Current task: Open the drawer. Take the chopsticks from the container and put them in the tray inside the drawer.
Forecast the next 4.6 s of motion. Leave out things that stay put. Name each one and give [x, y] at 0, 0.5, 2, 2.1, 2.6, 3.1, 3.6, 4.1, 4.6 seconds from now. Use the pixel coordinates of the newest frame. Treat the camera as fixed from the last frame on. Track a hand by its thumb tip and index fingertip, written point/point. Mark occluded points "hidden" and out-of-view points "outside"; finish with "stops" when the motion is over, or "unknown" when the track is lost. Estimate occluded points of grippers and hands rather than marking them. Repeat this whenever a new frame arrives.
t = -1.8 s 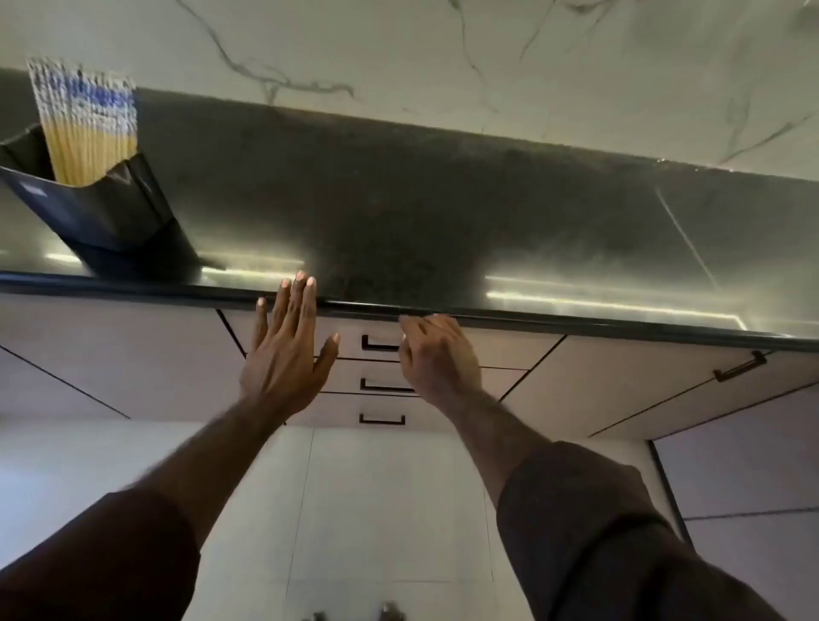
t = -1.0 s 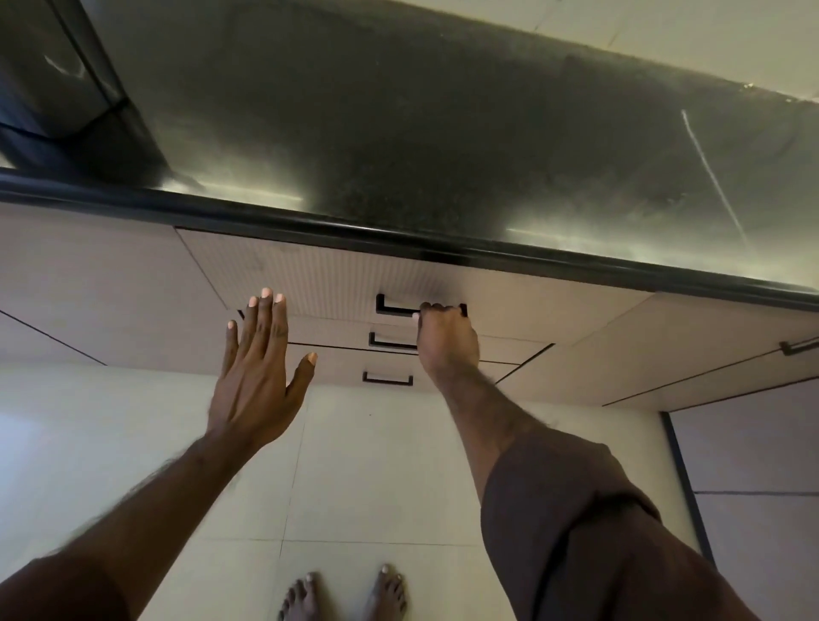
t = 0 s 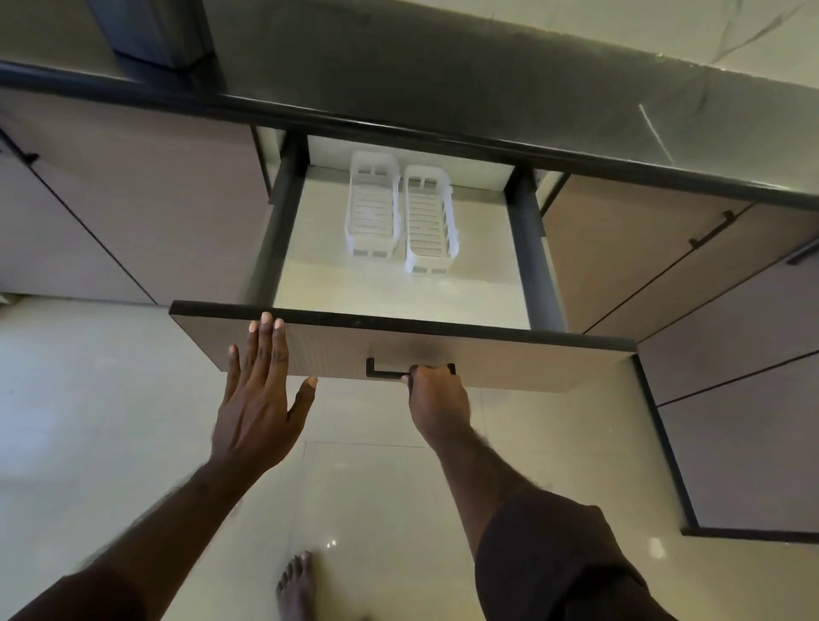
kitchen drawer with black handle: [403, 269] [407, 283] [407, 237] stops
bunch of blue-patterned wooden chopsticks: hidden hidden hidden outside outside outside outside outside [264, 24]
left hand: [312, 378]/[277, 324] [313, 424]/[279, 361] outside outside outside outside outside outside outside
right hand: [402, 377]/[412, 378] [409, 422]/[414, 404] outside outside outside outside outside outside [244, 27]/[233, 33]

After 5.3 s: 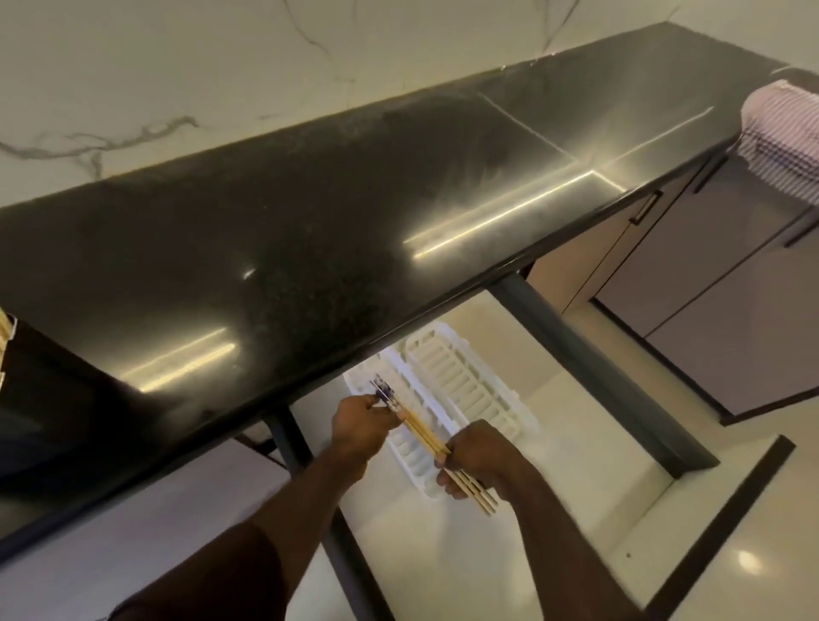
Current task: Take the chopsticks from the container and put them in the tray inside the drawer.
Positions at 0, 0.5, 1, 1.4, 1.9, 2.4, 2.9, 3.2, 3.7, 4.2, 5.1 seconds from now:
bunch of blue-patterned wooden chopsticks: [433, 443] [400, 439] stops
bunch of blue-patterned wooden chopsticks: outside outside outside outside outside outside outside outside outside [446, 435] [402, 433]
left hand: [403, 417]/[395, 404] [394, 441]/[395, 406] [399, 444]/[399, 408] [396, 387]/[395, 358] outside outside outside outside outside [430, 389]/[430, 379] [407, 430]/[400, 392]
right hand: [447, 461]/[441, 472] [410, 448]/[408, 456] [411, 446]/[405, 439] [421, 393]/[414, 383] outside outside outside outside [38, 384]/[37, 394] [488, 493]/[474, 505] [423, 448]/[428, 442]

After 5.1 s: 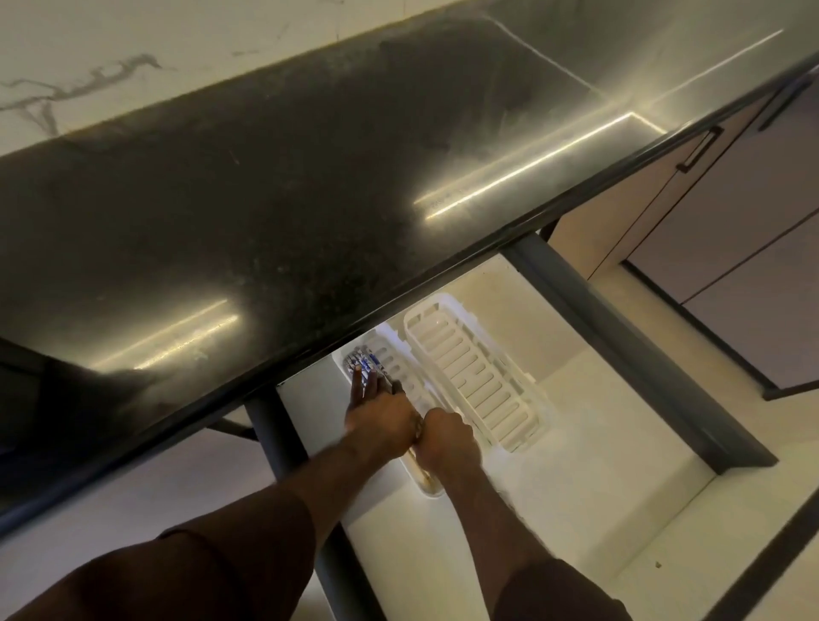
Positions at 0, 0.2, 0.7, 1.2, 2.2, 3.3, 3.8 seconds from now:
bunch of blue-patterned wooden chopsticks: [398, 420] [402, 420] [404, 424] [346, 473] hidden hidden hidden
left hand: [403, 417]/[396, 375] [404, 419]/[403, 373] [403, 425]/[407, 381] [314, 268]/[308, 188] outside outside outside
right hand: [420, 438]/[427, 430] [425, 431]/[425, 420] [425, 443]/[423, 424] [318, 282]/[348, 262] outside outside outside

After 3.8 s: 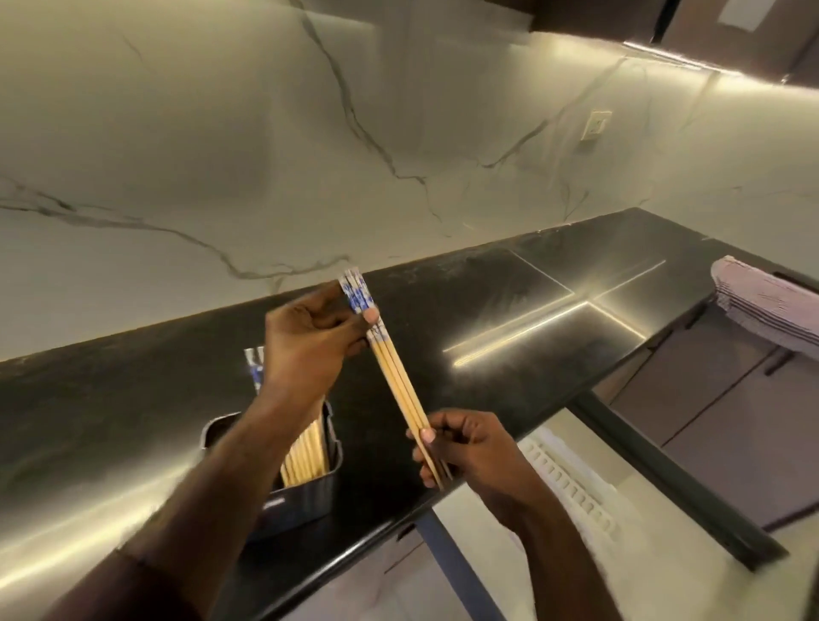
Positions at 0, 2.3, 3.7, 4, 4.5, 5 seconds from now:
bunch of blue-patterned wooden chopsticks: [397, 378] [533, 518] hidden hidden hidden hidden
bunch of blue-patterned wooden chopsticks: hidden hidden [260, 411] [262, 411] [250, 416] [320, 361]
left hand: [375, 317]/[363, 282] [522, 500]/[522, 473] [239, 382]/[227, 347] [256, 377]/[230, 340] [256, 368]/[246, 344] [313, 293]/[298, 254]
right hand: [425, 434]/[410, 435] [549, 523]/[546, 504] [271, 416]/[265, 397] [268, 418]/[268, 394] [255, 422]/[254, 400] [330, 408]/[320, 398]

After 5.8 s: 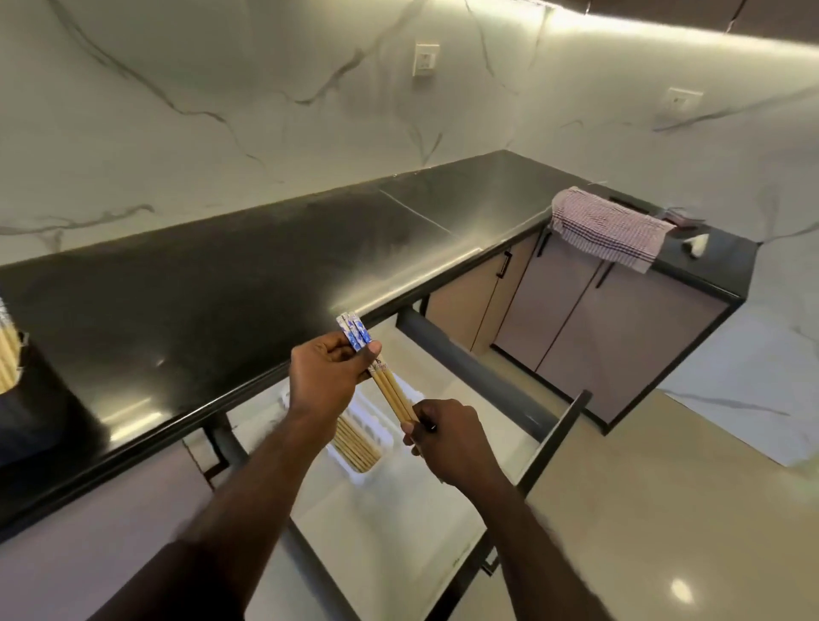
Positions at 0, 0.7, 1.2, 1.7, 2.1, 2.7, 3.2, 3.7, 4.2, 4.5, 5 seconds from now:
bunch of blue-patterned wooden chopsticks: [389, 385] [395, 394] [382, 407] [379, 413] [388, 403] stops
left hand: [378, 349]/[372, 344] [384, 366]/[370, 368] [369, 384]/[364, 376] [369, 399]/[365, 385] [378, 372]/[374, 376] [315, 294]/[303, 260] outside outside outside outside outside
right hand: [404, 420]/[405, 434] [399, 406]/[402, 414] [380, 407]/[388, 403] [384, 405]/[382, 404] [395, 377]/[391, 372] [350, 284]/[345, 268] outside outside outside outside outside

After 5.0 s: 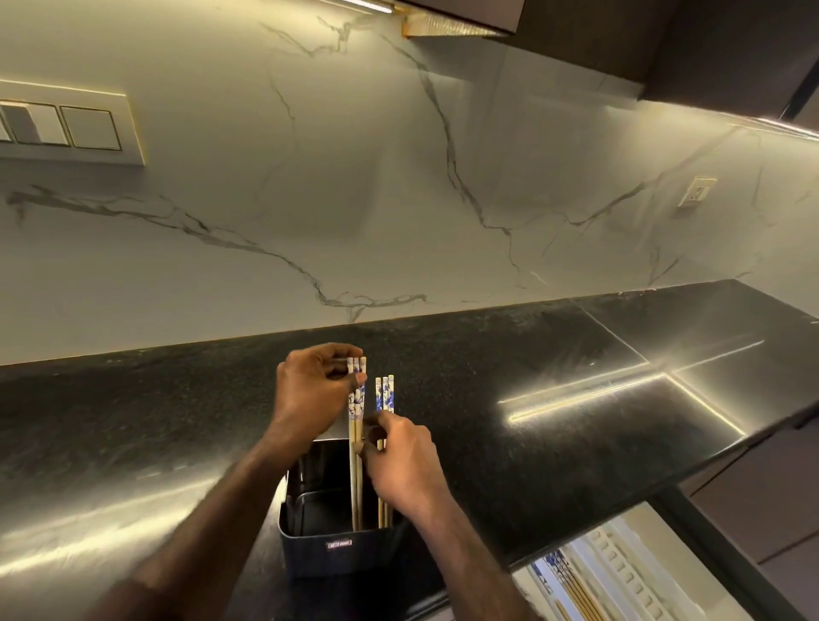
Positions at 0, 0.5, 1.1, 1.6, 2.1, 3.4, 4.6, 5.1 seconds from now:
bunch of blue-patterned wooden chopsticks: [357, 442] [403, 394] outside outside outside [639, 604] outside hidden
left hand: [363, 380]/[361, 353] [416, 285]/[424, 239] outside outside [775, 562]/[734, 506] [633, 588]/[614, 545] [717, 595]/[691, 543] outside
right hand: [363, 438]/[362, 415] [392, 438]/[379, 430] outside outside outside outside [739, 600]/[729, 571] outside

